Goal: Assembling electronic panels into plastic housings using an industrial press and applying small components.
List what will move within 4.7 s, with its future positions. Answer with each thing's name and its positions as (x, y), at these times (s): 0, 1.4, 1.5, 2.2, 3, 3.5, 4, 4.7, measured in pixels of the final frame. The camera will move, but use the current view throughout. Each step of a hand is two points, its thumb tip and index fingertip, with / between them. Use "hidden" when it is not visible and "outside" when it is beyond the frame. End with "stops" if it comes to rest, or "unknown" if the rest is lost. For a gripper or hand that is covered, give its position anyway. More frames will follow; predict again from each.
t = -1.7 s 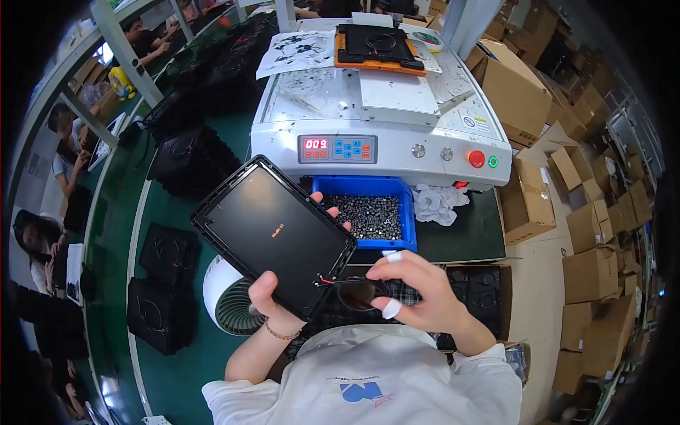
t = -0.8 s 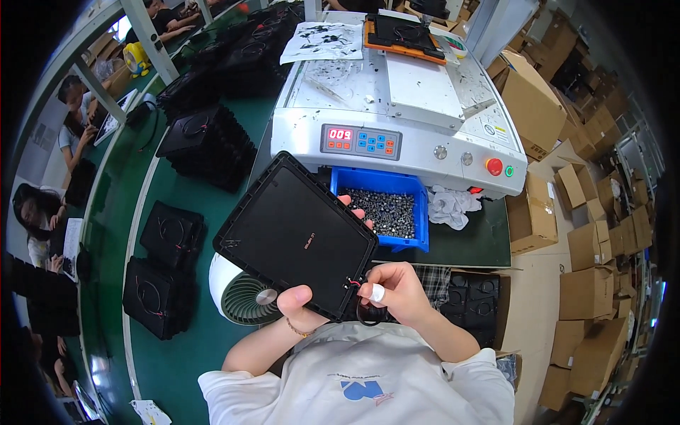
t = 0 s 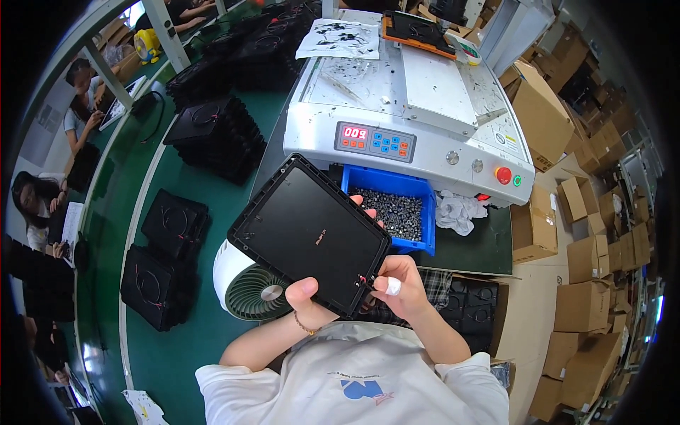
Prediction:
black panel housing with cable: (310, 235) (186, 419) (186, 419) (186, 419) hidden hidden hidden hidden
black panel housing with cable: (199, 120) (199, 120) (199, 120) (193, 125) (276, 165) (313, 190) (315, 192) (339, 205)
small metal component: hidden hidden hidden hidden hidden hidden (408, 211) (378, 263)
left hand: (309, 274)/(348, 196) (143, 411)/(148, 404) (133, 392)/(139, 382) (186, 134)/(190, 142) (231, 214)/(236, 173) (299, 217)/(288, 178) (311, 218)/(292, 179) (346, 234)/(321, 189)
right hand: (372, 283)/(374, 284) (435, 255)/(416, 255) (432, 254)/(415, 254) (445, 243)/(443, 248) (404, 229)/(396, 222) (401, 224)/(401, 218) (416, 211)/(413, 204) (381, 275)/(383, 258)

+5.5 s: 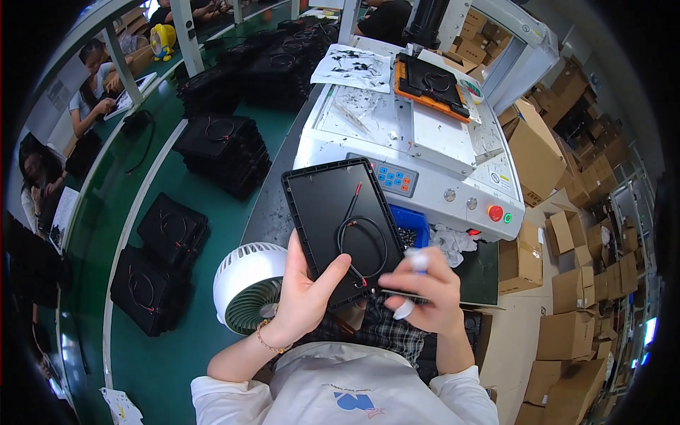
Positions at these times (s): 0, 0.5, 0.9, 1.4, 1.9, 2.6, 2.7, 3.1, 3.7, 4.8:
black panel housing with cable: (431, 82) (431, 82) (431, 82) (436, 99) (366, 64) (346, 105) (356, 110) (407, 160) (414, 269) (362, 258)
black panel housing with cable: (343, 231) (383, 246) (502, 251) (540, 243) (467, 103) (449, 94) stops
left hand: (346, 258)/(324, 216) (367, 283)/(354, 242) (424, 117)/(398, 117) (457, 113)/(402, 70) (407, 67)/(327, 54) (375, 121)/(301, 76) (382, 129)/(309, 77) (427, 192)/(356, 110) (420, 318)/(393, 222) (335, 256)/(393, 233)
right hand: (384, 298)/(389, 270) (378, 307)/(397, 225) (459, 305)/(483, 234) (494, 280)/(522, 227) (421, 120)/(460, 103) (507, 159)/(507, 147) (510, 199)/(513, 186) (497, 231)/(509, 218) (469, 249)/(447, 231) (459, 311)/(459, 303)

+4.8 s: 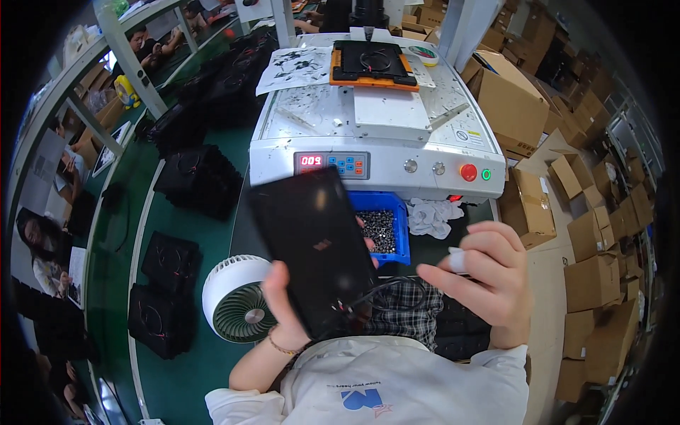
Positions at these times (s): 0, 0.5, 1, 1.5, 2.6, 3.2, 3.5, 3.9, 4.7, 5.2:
black panel housing with cable: (314, 250) (276, 239) (274, 248) (279, 250) (229, 273) outside stops
black panel housing with cable: (186, 169) (186, 169) (186, 169) (186, 169) (186, 169) (186, 169) (186, 169) (186, 169) (160, 189) (221, 214)
left hand: (278, 254)/(350, 218) (246, 272)/(290, 196) (254, 292)/(291, 203) (256, 295)/(292, 206) (175, 301)/(222, 239) outside outside (129, 282)/(146, 278) (155, 214)/(160, 204) (195, 259)/(191, 215)
right hand: (437, 287)/(431, 279) (364, 302)/(359, 284) (346, 302)/(346, 302) (343, 299)/(344, 298) (404, 266)/(363, 263) (421, 209)/(408, 224) (414, 210)/(406, 223) (378, 241)/(370, 235) (368, 246)/(364, 241) (360, 240)/(348, 231)

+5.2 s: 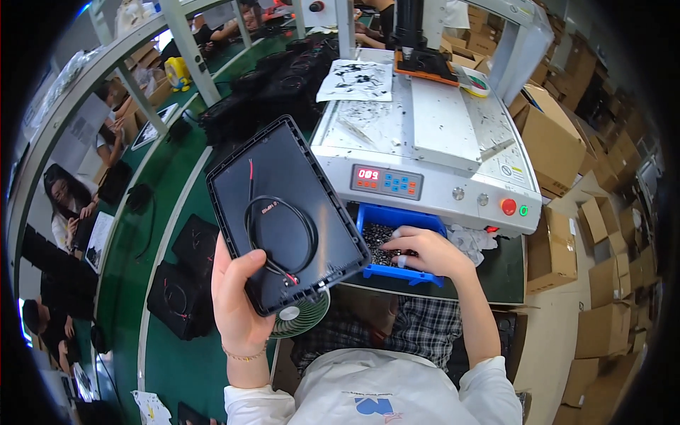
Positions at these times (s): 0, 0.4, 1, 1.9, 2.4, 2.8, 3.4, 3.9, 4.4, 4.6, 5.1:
black panel housing with cable: (426, 64) (426, 64) (426, 64) (426, 64) (426, 64) (426, 64) (426, 64) (443, 101) (413, 61) (357, 68) (333, 86)
black panel housing with cable: (287, 216) (323, 231) (334, 234) (344, 240) (353, 235) (392, 239) (520, 228) (548, 218) (494, 115) (444, 98) (433, 100)
small metal component: hidden hidden (422, 254) (378, 294) hidden hidden hidden hidden hidden hidden hidden
left hand: (250, 253)/(250, 210) (298, 259)/(299, 218) (327, 256)/(309, 218) (347, 263)/(327, 226) (359, 262)/(338, 227) (367, 276)/(366, 246) (397, 79)/(384, 88) (465, 113)/(402, 75) (428, 70)/(360, 43) (386, 80)/(318, 53) (360, 106)/(295, 68)
right hand: (398, 259)/(388, 249) (392, 266)/(387, 258) (425, 258)/(425, 246) (388, 302)/(384, 287) (383, 282)/(400, 211) (402, 300)/(415, 211) (500, 286)/(533, 206) (525, 263)/(558, 199) (458, 139)/(505, 106) (405, 112)/(457, 93) (394, 106)/(444, 92)

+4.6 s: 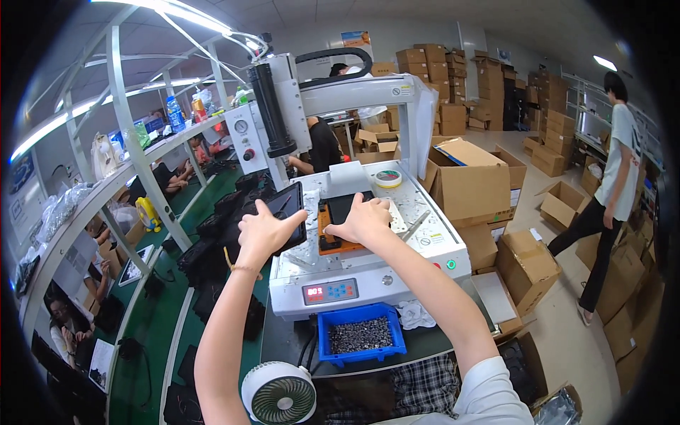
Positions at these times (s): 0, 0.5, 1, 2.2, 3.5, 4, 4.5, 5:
black panel housing with cable: (278, 218) (267, 238) (291, 264) (359, 372) (293, 348) (297, 354) (301, 355) (292, 362)
black panel housing with cable: (351, 210) (345, 214) (336, 211) stops
left hand: (305, 215)/(255, 204) (291, 242)/(241, 220) (307, 277)/(262, 246) (315, 353)/(383, 351) (262, 368)/(314, 322) (272, 380)/(323, 328) (291, 384)/(325, 331) (286, 389)/(317, 332)
right hand: (328, 231)/(366, 197) (321, 229)/(358, 200) (456, 274)/(456, 261) (407, 322)/(387, 322) (365, 389)/(361, 382) (359, 392)/(360, 393) (358, 388)/(357, 386) (357, 385)/(358, 384)

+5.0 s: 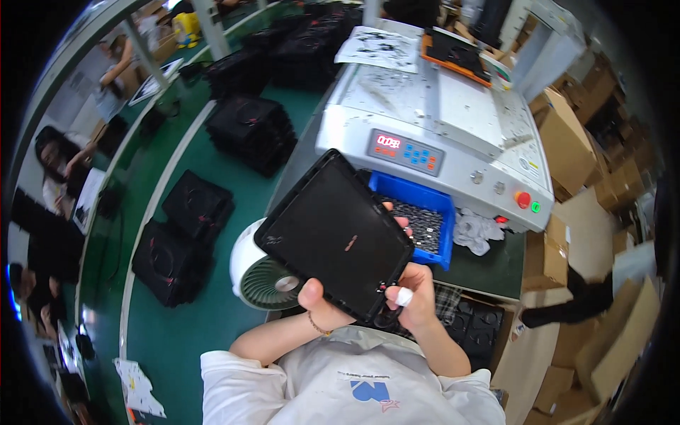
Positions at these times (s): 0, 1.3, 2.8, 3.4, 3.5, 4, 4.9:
black panel housing with cable: (335, 236) (176, 384) (176, 384) (176, 384) (176, 384) (176, 384) hidden
black panel housing with cable: (243, 120) (243, 120) (342, 185) (371, 210) (372, 211) (379, 211) (389, 219)
small metal component: hidden hidden (434, 264) (389, 277) (390, 277) hidden hidden
left hand: (312, 281)/(376, 199) (111, 324)/(123, 313) (339, 221)/(302, 167) (374, 241)/(351, 196) (374, 241)/(351, 196) (380, 243)/(357, 198) (374, 246)/(373, 218)
right hand: (384, 289)/(384, 287) (418, 230)/(411, 220) (434, 269)/(443, 253) (401, 287)/(394, 273) (400, 287)/(394, 271) (418, 260)/(431, 226) (381, 287)/(428, 199)

